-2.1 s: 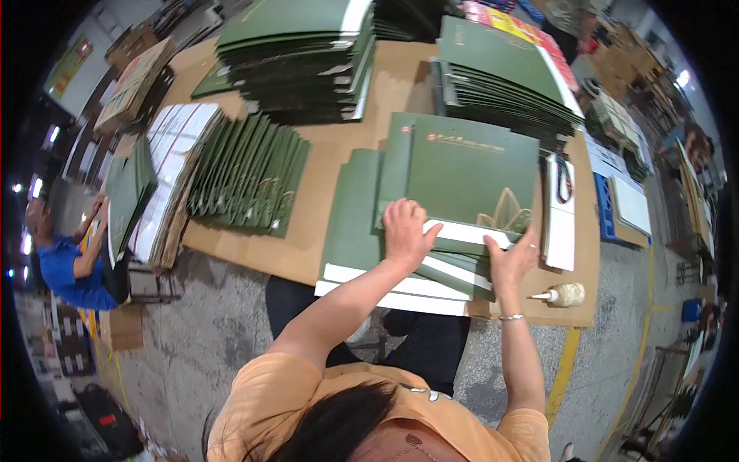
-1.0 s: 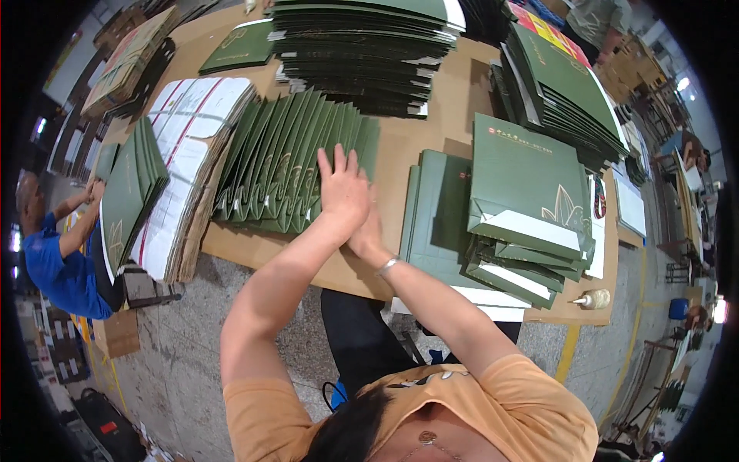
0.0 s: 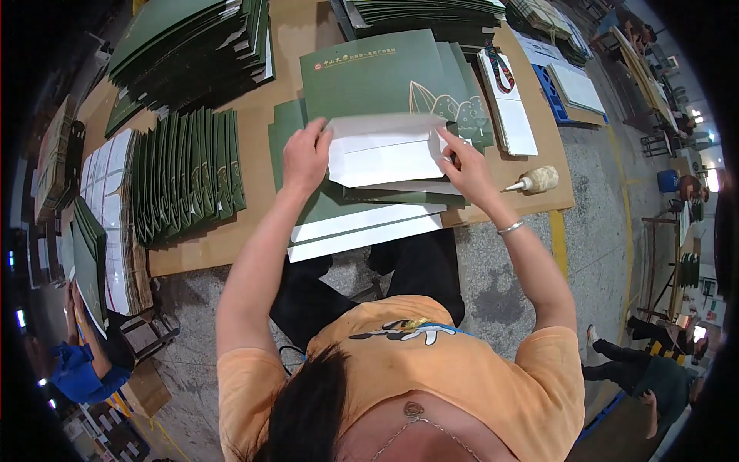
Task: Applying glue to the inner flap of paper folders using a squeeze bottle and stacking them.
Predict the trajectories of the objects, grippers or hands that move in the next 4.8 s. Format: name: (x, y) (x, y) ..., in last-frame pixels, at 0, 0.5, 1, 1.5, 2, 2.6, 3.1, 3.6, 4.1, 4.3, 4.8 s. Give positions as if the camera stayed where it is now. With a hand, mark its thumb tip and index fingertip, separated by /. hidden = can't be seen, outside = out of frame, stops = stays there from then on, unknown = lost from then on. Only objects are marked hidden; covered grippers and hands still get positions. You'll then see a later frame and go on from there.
green paper folder bag: (375, 102) (373, 97) (371, 101) (339, 97) (324, 94) (351, 96) (357, 97) (364, 97) (338, 99) (329, 103) (326, 109)
glue squeeze bottle: (537, 180) (529, 177) (580, 155) (388, 84) (365, 86) (496, 75) (504, 78) (502, 76) (395, 106) (381, 107) (380, 110)
left hand: (332, 139)/(335, 126) (336, 167)/(330, 144) (363, 155)/(349, 121) (377, 158)/(352, 116) stops
right hand: (440, 161)/(438, 144) (548, 137)/(560, 150) (591, 160)/(581, 145) (384, 107)/(407, 70) (364, 107)/(387, 72) (490, 86)/(505, 64) (490, 91)/(516, 66) (487, 85)/(511, 63) (389, 119)/(397, 102) (374, 127)/(386, 99) (372, 130)/(385, 98)

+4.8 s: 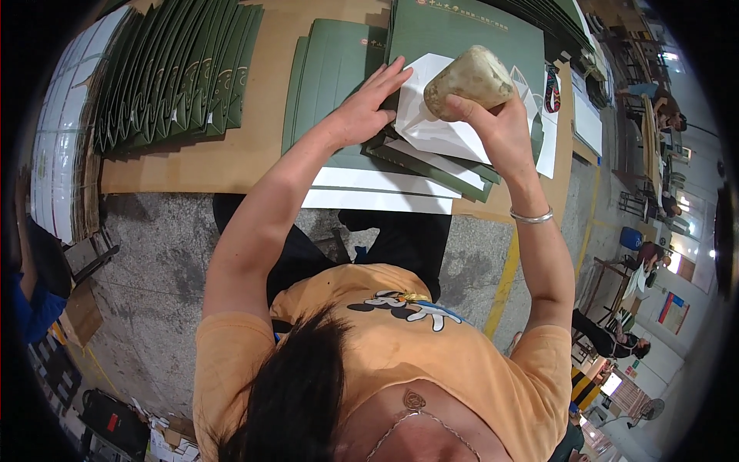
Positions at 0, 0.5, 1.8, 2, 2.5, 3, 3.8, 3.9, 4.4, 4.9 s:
green paper folder bag: (464, 66) (464, 71) (471, 88) (471, 88) (473, 89) (474, 87) (478, 85) (475, 84) (463, 69) (380, 12)
glue squeeze bottle: (468, 83) (480, 97) (553, 148) (563, 155) (579, 153) (581, 162) (551, 196) stops
left hand: (391, 114)/(415, 68) (389, 112)/(415, 68) (384, 112)/(410, 67) (384, 113)/(409, 68) (381, 114)/(406, 67) (382, 112)/(400, 59) (384, 142)/(399, 98) (391, 142)/(399, 100) (420, 110)/(409, 96) (257, 83)/(253, 68)
right hand: (450, 99)/(467, 70) (461, 118)/(474, 83) (540, 158)/(555, 135) (551, 163)/(566, 142) (569, 158)/(581, 143) (574, 164)/(579, 152) (509, 163)/(523, 129) (504, 163)/(518, 129) (489, 127)/(518, 130) (439, 67)/(490, 32)

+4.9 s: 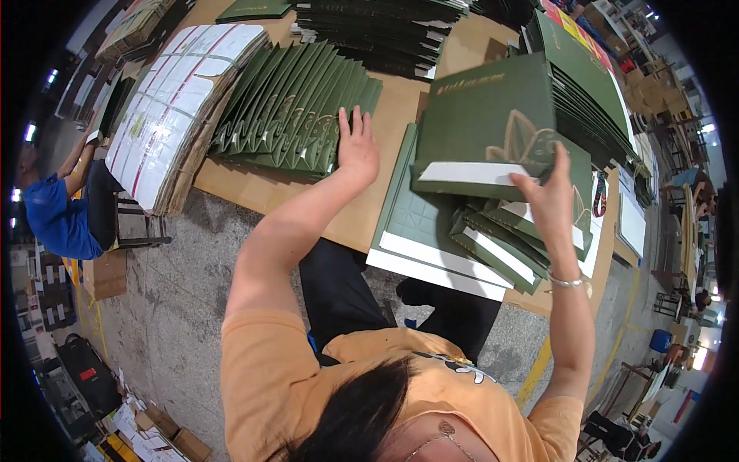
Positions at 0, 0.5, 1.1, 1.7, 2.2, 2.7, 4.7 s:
green paper folder bag: (487, 127) (388, 116) (375, 135) stops
green paper folder bag: (572, 202) (572, 202) (559, 198) (557, 204) (555, 203) (552, 193) (556, 206)
glue squeeze bottle: (584, 290) (584, 290) (584, 290) (568, 287) (611, 293) (561, 193) (621, 234)
left hand: (367, 151)/(365, 135) (384, 138)/(379, 124) (486, 209)/(499, 202) (498, 200)/(496, 193) (488, 226)/(494, 194) (492, 229)/(499, 196) (482, 223)/(493, 194)
right hand: (518, 176)/(558, 149) (363, 153)/(378, 137) (564, 251)/(561, 254) (591, 278)/(590, 283) (626, 294)/(614, 284) (548, 199)/(571, 184) (617, 230)/(633, 230)

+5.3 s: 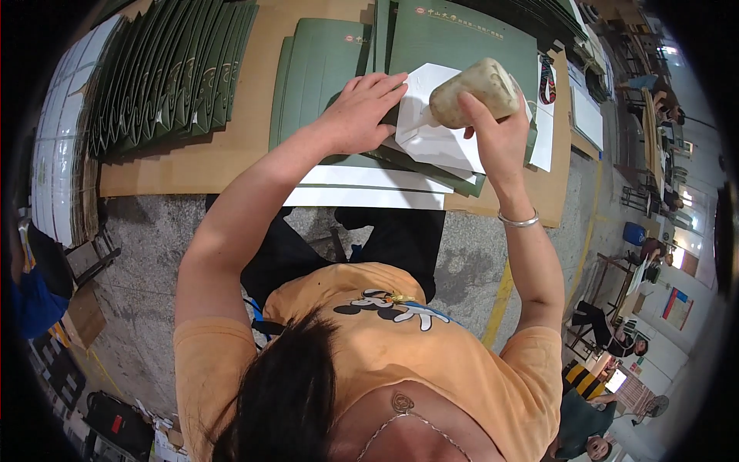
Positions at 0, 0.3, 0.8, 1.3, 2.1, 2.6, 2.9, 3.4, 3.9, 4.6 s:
green paper folder bag: (462, 72) (461, 73) (461, 73) (460, 74) (463, 79) (462, 85) (462, 89) (459, 88) (462, 89) (462, 82)
glue squeeze bottle: (472, 95) (459, 91) (462, 96) (466, 104) (497, 126) (532, 145) (545, 151) (564, 161) (570, 158) (526, 187)
left hand: (386, 126)/(405, 84) (387, 126)/(404, 84) (387, 125)/(405, 84) (386, 124)/(407, 82) (384, 122)/(405, 81) (380, 122)/(401, 81) (378, 123)/(399, 82) (378, 125)/(399, 82) (379, 125)/(398, 82) (375, 126)/(394, 65)
right hand: (462, 95)/(482, 81) (440, 97)/(467, 80) (441, 103)/(469, 82) (448, 109)/(474, 89) (481, 129)/(505, 111) (517, 143)/(539, 132) unknown

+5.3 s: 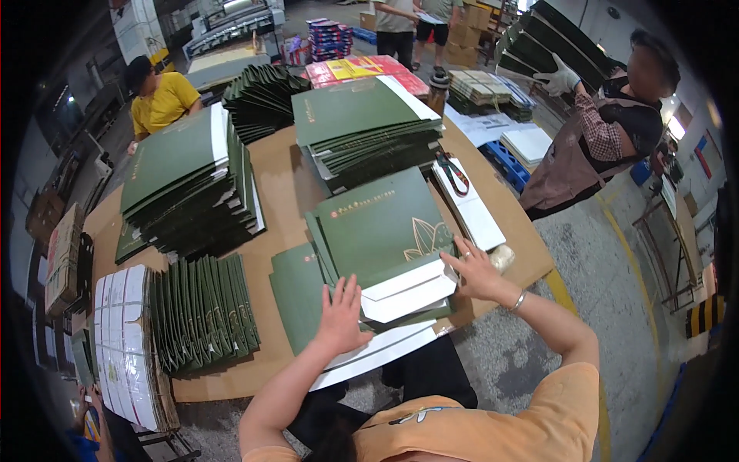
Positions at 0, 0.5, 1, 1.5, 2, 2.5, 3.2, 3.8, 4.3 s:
green paper folder bag: (383, 240) (381, 230) (378, 239) (386, 231) (385, 232) (314, 255) (236, 280) (241, 292) (241, 292)
left hand: (366, 324)/(358, 290) (379, 284)/(363, 280) (387, 296)/(368, 290) (378, 288)/(367, 277) (372, 282)/(361, 270) (270, 312)/(258, 294) (255, 305)/(245, 297) (272, 303)/(261, 283) (292, 322)/(285, 305)
right hand: (460, 282)/(445, 254) (430, 263)/(440, 245) (431, 272)/(439, 254) (415, 272)/(425, 256) (417, 255)/(448, 230) (366, 260)/(382, 220) (251, 314)/(265, 306) (403, 267)/(396, 271) (454, 232)/(478, 201)

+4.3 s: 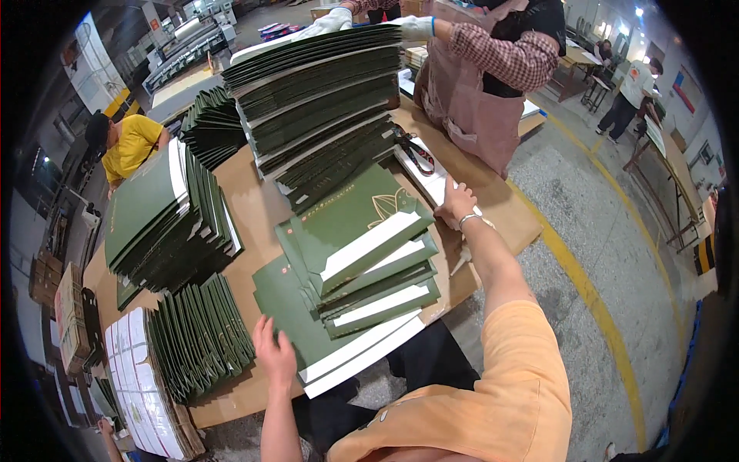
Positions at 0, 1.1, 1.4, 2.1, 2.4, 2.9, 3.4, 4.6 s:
green paper folder bag: (358, 225) (358, 225) (358, 225) (358, 225) (358, 225) (362, 241) (360, 238) (348, 239)
glue squeeze bottle: (474, 238) (474, 238) (474, 238) (474, 238) (474, 238) (474, 238) (478, 235) (328, 235)
stack of white cardboard strips: (436, 182) outside outside hidden hidden hidden hidden hidden
left hand: (282, 332)/(272, 317) (249, 331)/(245, 322) (236, 345)/(233, 337) (269, 324)/(266, 315) (311, 293)/(311, 281) (331, 274)/(331, 264) (339, 282)/(331, 271) (344, 282)/(330, 264)
right hand: (432, 212)/(452, 175) outside outside (439, 116)/(441, 122) (457, 205)/(455, 200) (423, 256)/(428, 255) (486, 202)/(498, 210) (328, 252)/(337, 217)

